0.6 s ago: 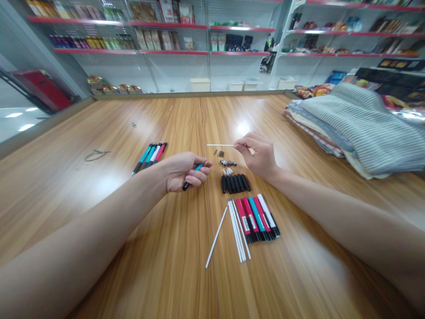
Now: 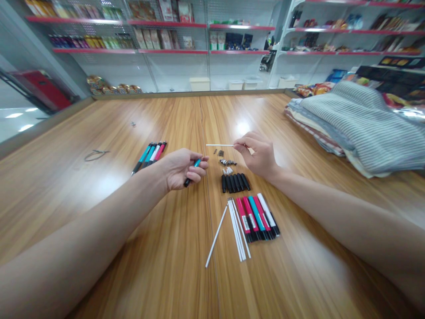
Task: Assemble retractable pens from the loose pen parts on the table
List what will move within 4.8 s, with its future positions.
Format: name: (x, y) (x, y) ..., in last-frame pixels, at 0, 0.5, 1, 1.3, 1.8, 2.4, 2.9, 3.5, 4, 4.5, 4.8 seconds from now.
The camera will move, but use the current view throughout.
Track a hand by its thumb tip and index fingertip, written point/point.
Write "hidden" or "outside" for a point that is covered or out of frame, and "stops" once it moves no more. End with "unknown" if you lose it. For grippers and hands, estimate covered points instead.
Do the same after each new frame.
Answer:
teal pen barrel: (194, 171) (197, 167) (196, 163) (197, 164) (197, 164) (197, 158) (193, 149) (207, 157) (205, 156) (182, 152) (181, 155)
white ink refill: (222, 144) (223, 142) (219, 147) (221, 143) (214, 139) (217, 138) (219, 145) (219, 154) (214, 149) hidden hidden
left hand: (204, 161)/(205, 159) (210, 150)/(220, 153) (206, 140)/(214, 141) (207, 136)/(216, 137) (203, 133)/(206, 130) (213, 149)/(212, 131) (200, 163)/(210, 139) (208, 167)/(217, 151) (221, 159)/(224, 151) (184, 131)/(182, 137) (182, 137)/(179, 140)
right hand: (236, 147)/(235, 149) (239, 145)/(236, 146) (235, 150)/(232, 149) (238, 146)/(235, 146) (234, 146)/(231, 150) (235, 146)/(231, 148) (235, 147)/(235, 150) (231, 154)/(229, 153) (236, 150)/(233, 133) (240, 147)/(234, 143) (240, 148)/(233, 145)

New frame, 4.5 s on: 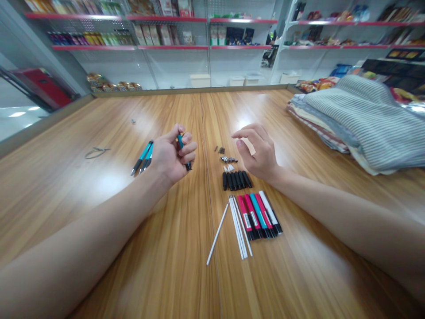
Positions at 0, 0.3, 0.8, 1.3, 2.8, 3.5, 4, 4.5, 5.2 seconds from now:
teal pen barrel: (183, 149) (181, 152) hidden hidden hidden hidden hidden (215, 162) (211, 163)
black pen grip: (248, 179) (248, 179) (248, 179) (248, 179) (257, 169) (230, 157) (226, 158) (224, 159) (222, 160)
left hand: (184, 127)/(182, 133) (183, 134)/(179, 137) (207, 141)/(202, 153) (215, 157)/(211, 168) (216, 159)/(211, 170) (218, 165)/(213, 174) (217, 163)/(217, 172) (218, 164)/(217, 173) (218, 167)/(223, 160)
right hand: (241, 144)/(235, 139) (241, 144)/(234, 142) (238, 146)/(232, 146) (234, 153)/(230, 151) (248, 164)/(247, 162) (238, 152)/(235, 152) (234, 157)/(232, 152) (233, 160)/(232, 156) (231, 161)/(227, 156)

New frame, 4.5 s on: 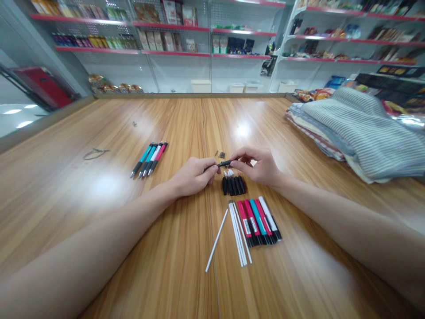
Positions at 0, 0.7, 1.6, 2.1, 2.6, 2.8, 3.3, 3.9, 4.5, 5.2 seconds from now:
left hand: (218, 169)/(217, 177) (219, 171)/(223, 165) (220, 171)/(223, 165) (220, 172)/(222, 169) (220, 173)/(223, 167) (219, 173)/(222, 168) (221, 174)/(224, 167) (221, 172)/(223, 165) (219, 171)/(221, 172) (220, 173)/(222, 170)

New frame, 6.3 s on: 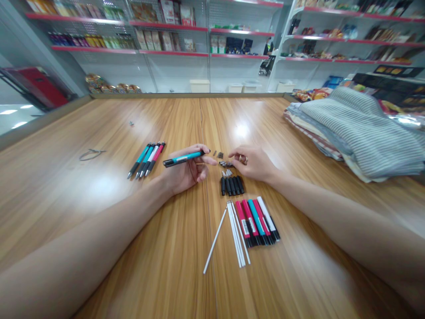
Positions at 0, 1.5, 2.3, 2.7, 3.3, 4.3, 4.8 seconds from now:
teal pen barrel: (182, 159) (195, 172) (201, 173) (205, 178) (207, 180) (206, 181) hidden
black pen grip: (203, 152) (207, 156) (214, 156) (221, 162) (223, 166) (223, 166) (225, 170)
silver pen tip: hidden hidden (233, 154) (233, 153) (225, 163) (227, 164) hidden
left hand: (200, 148)/(208, 152) (211, 156)/(216, 150) (215, 159)/(219, 155) (222, 167)/(230, 163) (225, 171)/(234, 165) (224, 169)/(214, 183) (226, 172)/(214, 185)
right hand: (235, 162)/(230, 159) (234, 160)/(234, 158) (237, 151)/(235, 155) (236, 149)/(234, 156) (228, 159)/(227, 163) (230, 162)/(228, 163) (231, 169)/(231, 169)

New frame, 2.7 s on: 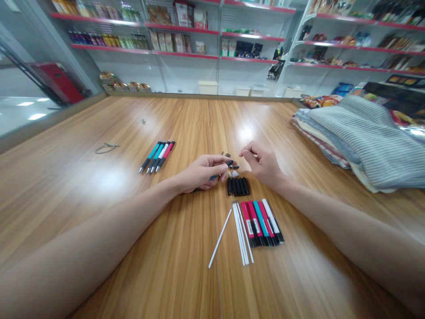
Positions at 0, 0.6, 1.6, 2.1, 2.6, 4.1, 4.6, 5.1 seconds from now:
teal pen barrel: (212, 177) (215, 180) (213, 180) hidden hidden (208, 185) stops
black pen grip: (228, 163) (231, 167) (231, 167) (232, 171) (233, 173) stops
silver pen tip: (240, 155) (233, 165) (235, 165) hidden hidden (236, 170) stops
left hand: (230, 168)/(237, 165) (232, 172)/(240, 167) (232, 170)/(221, 183) (233, 173)/(221, 184) (233, 175)/(223, 186) (229, 174)/(229, 182) (230, 178)/(225, 181) (230, 173)/(231, 185)
right hand: (244, 152)/(241, 158) (236, 161)/(234, 164) (237, 163)/(235, 165) (238, 170)/(238, 170) (237, 170)/(241, 173) (237, 168)/(243, 173) (241, 167)/(242, 172) (237, 171)/(243, 175)

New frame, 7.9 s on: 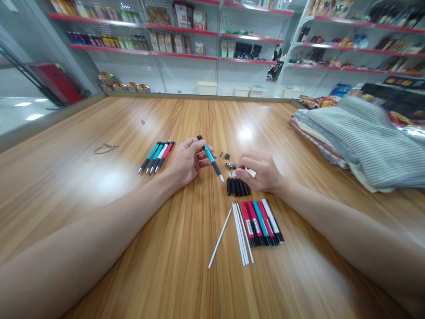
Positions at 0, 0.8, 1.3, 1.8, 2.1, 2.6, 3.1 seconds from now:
teal pen barrel: (207, 152) (200, 153) (167, 130) (151, 146) (145, 152) (147, 153) (145, 161)
black pen grip: (216, 168) (194, 175) (165, 169) (143, 164) (136, 163) (140, 165) (140, 167)
silver pen tip: (222, 178) (191, 184) (160, 176) (138, 171) (131, 169) (136, 171) (136, 172)
left hand: (207, 143)/(202, 146) (207, 146)/(209, 136) (176, 133)/(175, 130) unknown
right hand: (237, 173)/(242, 173) (242, 163)/(245, 169) (241, 162)/(245, 169) (241, 162)/(247, 170) stops

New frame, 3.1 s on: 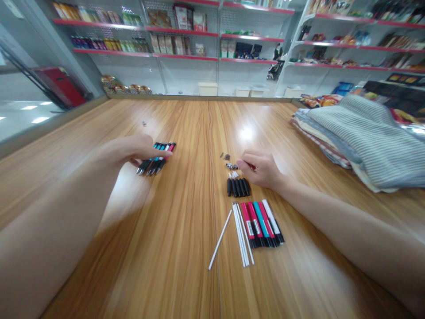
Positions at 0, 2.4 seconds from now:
teal pen barrel: (145, 162) (152, 154)

